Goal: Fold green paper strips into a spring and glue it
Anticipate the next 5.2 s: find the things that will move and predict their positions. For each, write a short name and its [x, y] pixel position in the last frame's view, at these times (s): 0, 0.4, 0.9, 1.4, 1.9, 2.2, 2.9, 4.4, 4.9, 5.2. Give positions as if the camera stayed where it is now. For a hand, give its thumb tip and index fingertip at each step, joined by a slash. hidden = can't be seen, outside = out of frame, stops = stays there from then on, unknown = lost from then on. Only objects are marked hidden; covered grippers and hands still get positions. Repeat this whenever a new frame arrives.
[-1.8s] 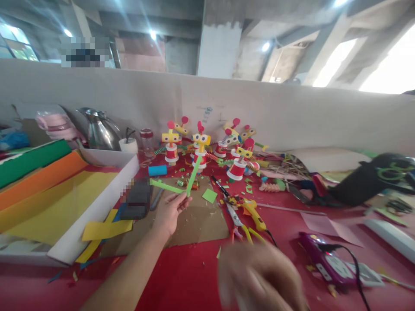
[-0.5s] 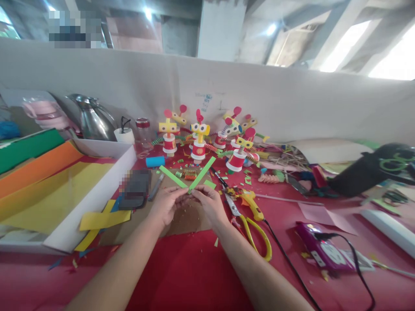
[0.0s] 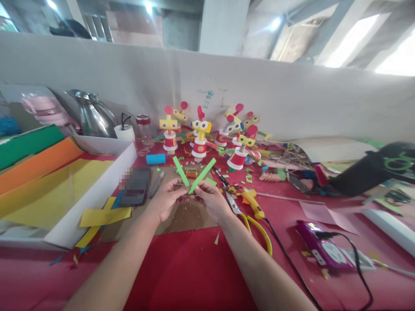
right hand: [194, 187]/[194, 188] [193, 188]/[192, 188] [193, 187]/[192, 186] [193, 186]/[193, 187] [200, 181]/[198, 183] [194, 186]/[192, 184] [195, 185]/[192, 184] [191, 191]/[192, 191] [193, 188]/[191, 188] [193, 188]/[193, 192]

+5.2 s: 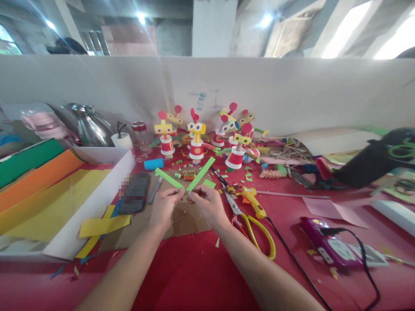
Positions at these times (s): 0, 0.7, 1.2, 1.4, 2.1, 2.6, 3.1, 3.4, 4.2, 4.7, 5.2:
left hand: [187, 189]/[186, 194] [188, 188]/[187, 188] [187, 188]/[185, 187] [187, 189]/[186, 188] [189, 191]/[185, 185] [189, 188]/[187, 187] [189, 190]/[185, 188] [190, 189]/[186, 187] [192, 192]/[188, 188] [189, 189]/[187, 190] [185, 188]/[182, 185]

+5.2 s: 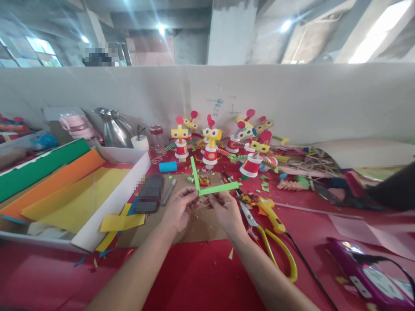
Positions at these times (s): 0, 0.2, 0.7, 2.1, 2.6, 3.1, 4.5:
left hand: [201, 193]/[198, 190] [203, 194]/[200, 191] [204, 196]/[202, 195] [207, 195]/[206, 194] [205, 195]/[201, 190] [205, 194]/[203, 195] [203, 192]/[206, 193]

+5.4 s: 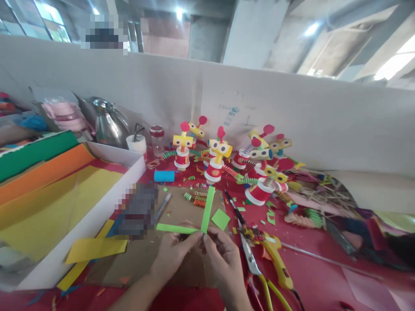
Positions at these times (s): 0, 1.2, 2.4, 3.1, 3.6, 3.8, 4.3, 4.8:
joined green paper strips: [204, 230] [203, 231] [203, 236] [208, 231] [199, 235] [202, 240] [200, 239] [204, 234]
left hand: [203, 233]/[202, 240] [201, 235]/[199, 243] [200, 234]/[195, 240] [208, 239]/[205, 235] [198, 237]/[197, 234] [200, 242]/[198, 243] [200, 246]/[197, 237] [206, 245]/[206, 234]
right hand: [205, 234]/[201, 231] [204, 238]/[199, 234] [206, 242]/[202, 237] [210, 237]/[210, 238] [209, 241]/[207, 234] [206, 245]/[205, 242] [203, 241]/[201, 240] [206, 236]/[205, 235]

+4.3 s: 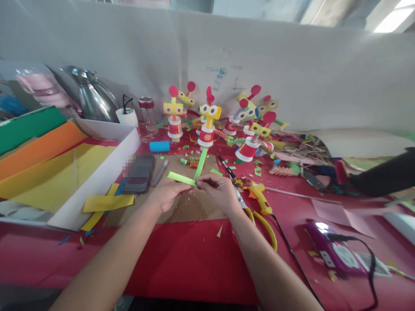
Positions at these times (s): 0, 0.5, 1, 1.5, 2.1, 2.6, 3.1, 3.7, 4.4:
joined green paper strips: [195, 181] [198, 177] [198, 174] [199, 175] [199, 175] [199, 175] [200, 176] [201, 174] [191, 176]
left hand: [195, 186]/[193, 181] [200, 183]/[200, 177] [199, 178]/[196, 181] [200, 178]/[197, 180] [199, 178]/[197, 181] [199, 178]/[199, 177] [200, 175]/[200, 176] [202, 177]/[201, 175] [194, 178]/[190, 177]
right hand: [198, 182]/[196, 183] [200, 179]/[199, 178] [199, 178]/[197, 178] [201, 178]/[199, 179] [200, 179]/[200, 177] [200, 177]/[198, 177] [202, 176]/[199, 174] [204, 175]/[201, 174] [204, 177]/[203, 171]

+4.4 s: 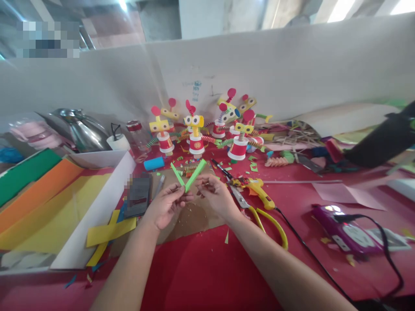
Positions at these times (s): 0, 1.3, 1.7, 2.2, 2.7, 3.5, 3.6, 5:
left hand: [188, 190]/[185, 190] [193, 195]/[192, 189] [194, 191]/[195, 189] [192, 189]/[192, 190] [190, 186]/[192, 196] [188, 187]/[187, 186] stops
right hand: [198, 186]/[197, 181] [194, 190]/[194, 190] [195, 189]/[196, 188] [193, 191]/[191, 192] [194, 189]/[195, 196] [190, 194]/[193, 191] [189, 196]/[191, 186] [190, 194]/[191, 199]

